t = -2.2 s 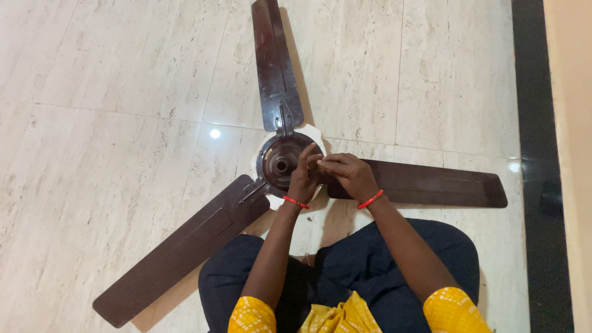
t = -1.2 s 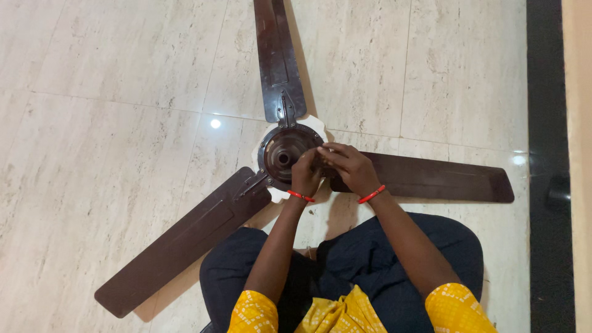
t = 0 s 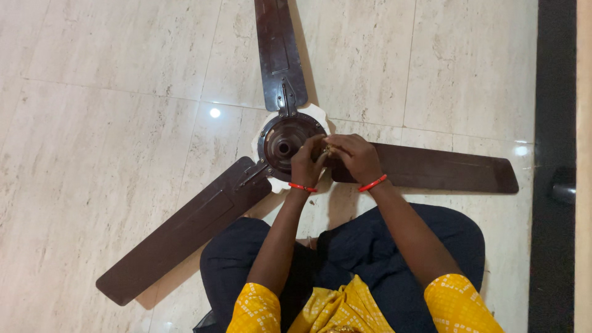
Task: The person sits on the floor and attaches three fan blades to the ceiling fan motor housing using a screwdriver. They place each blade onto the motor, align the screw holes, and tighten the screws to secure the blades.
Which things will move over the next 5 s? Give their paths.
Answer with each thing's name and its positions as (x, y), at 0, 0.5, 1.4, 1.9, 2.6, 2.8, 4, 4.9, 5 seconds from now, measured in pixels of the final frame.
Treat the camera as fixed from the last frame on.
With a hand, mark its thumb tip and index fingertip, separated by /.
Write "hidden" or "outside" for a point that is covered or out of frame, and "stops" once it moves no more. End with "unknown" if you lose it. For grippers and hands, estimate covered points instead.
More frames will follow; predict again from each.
yellow-handled screwdriver: (327, 151) (329, 147) (333, 142) (327, 143) (324, 145) (325, 147) (325, 142) (395, 165) (394, 168)
dark brown fan blade: (426, 169) (424, 164) (434, 174) (435, 172) (428, 180) (431, 182) (431, 164) (424, 158) (424, 158)
left hand: (327, 154)/(320, 139) (336, 168)/(343, 168) (330, 170)/(340, 172) (332, 171)/(339, 173) (356, 185)/(339, 168) (374, 184)/(370, 157) (376, 158)/(370, 145) (301, 188)/(304, 180) (306, 186)/(306, 181)
right hand: (332, 149)/(329, 138) (329, 149)/(327, 138) (334, 134)/(343, 129) (327, 142)/(326, 130) (328, 142)/(323, 133) (328, 150)/(324, 138) (328, 144)/(326, 132) (399, 142)/(402, 133) (395, 144)/(398, 137)

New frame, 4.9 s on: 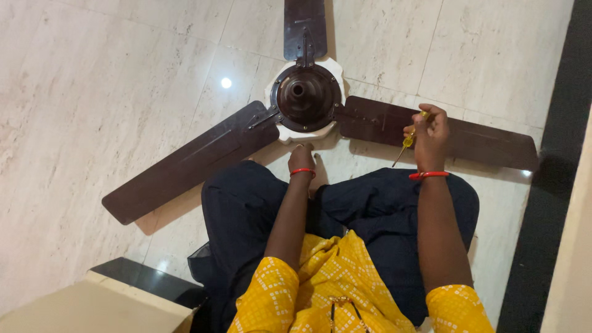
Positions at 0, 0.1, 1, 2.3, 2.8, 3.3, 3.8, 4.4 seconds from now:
yellow-handled screwdriver: (409, 140) (407, 142) (398, 121) (399, 154) (402, 157) (407, 166) (412, 168) (412, 165)
dark brown fan blade: (438, 135) (438, 135) (439, 140) (426, 169) (429, 174) (430, 173) (429, 170) (429, 168)
left hand: (308, 155)/(312, 148) (312, 155)/(314, 150) (324, 147)/(326, 140) (330, 130)/(326, 120) (331, 129)/(334, 122) (333, 130)/(339, 121) (335, 125)/(334, 105) (333, 130)/(338, 109)
right hand: (417, 116)/(421, 107) (413, 117)/(417, 111) (376, 131)/(398, 99) (350, 162)/(369, 116) (350, 164)/(370, 118) (353, 151)/(365, 125) (355, 146)/(368, 123) (355, 144)/(367, 123)

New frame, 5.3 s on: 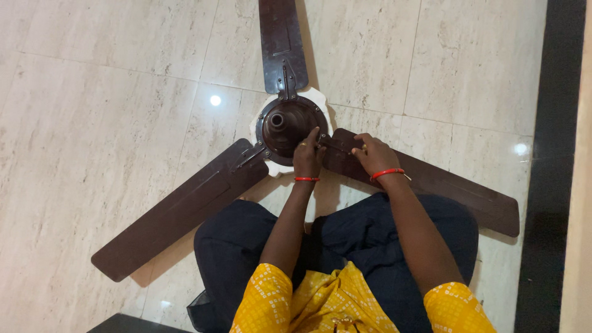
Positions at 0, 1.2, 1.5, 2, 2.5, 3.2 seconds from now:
yellow-handled screwdriver: (404, 175) (346, 143) (338, 145) (331, 147) (326, 146) (326, 153)
left hand: (323, 149)/(317, 126) (304, 139)/(306, 125) (296, 148)/(297, 138) (311, 148)/(312, 140) (322, 154)/(323, 140) (327, 157)/(331, 145)
right hand: (353, 150)/(358, 139) (344, 144)/(346, 129) (339, 148)/(342, 135) (330, 150)/(332, 134) (332, 146)/(330, 132) (322, 153)/(340, 150)

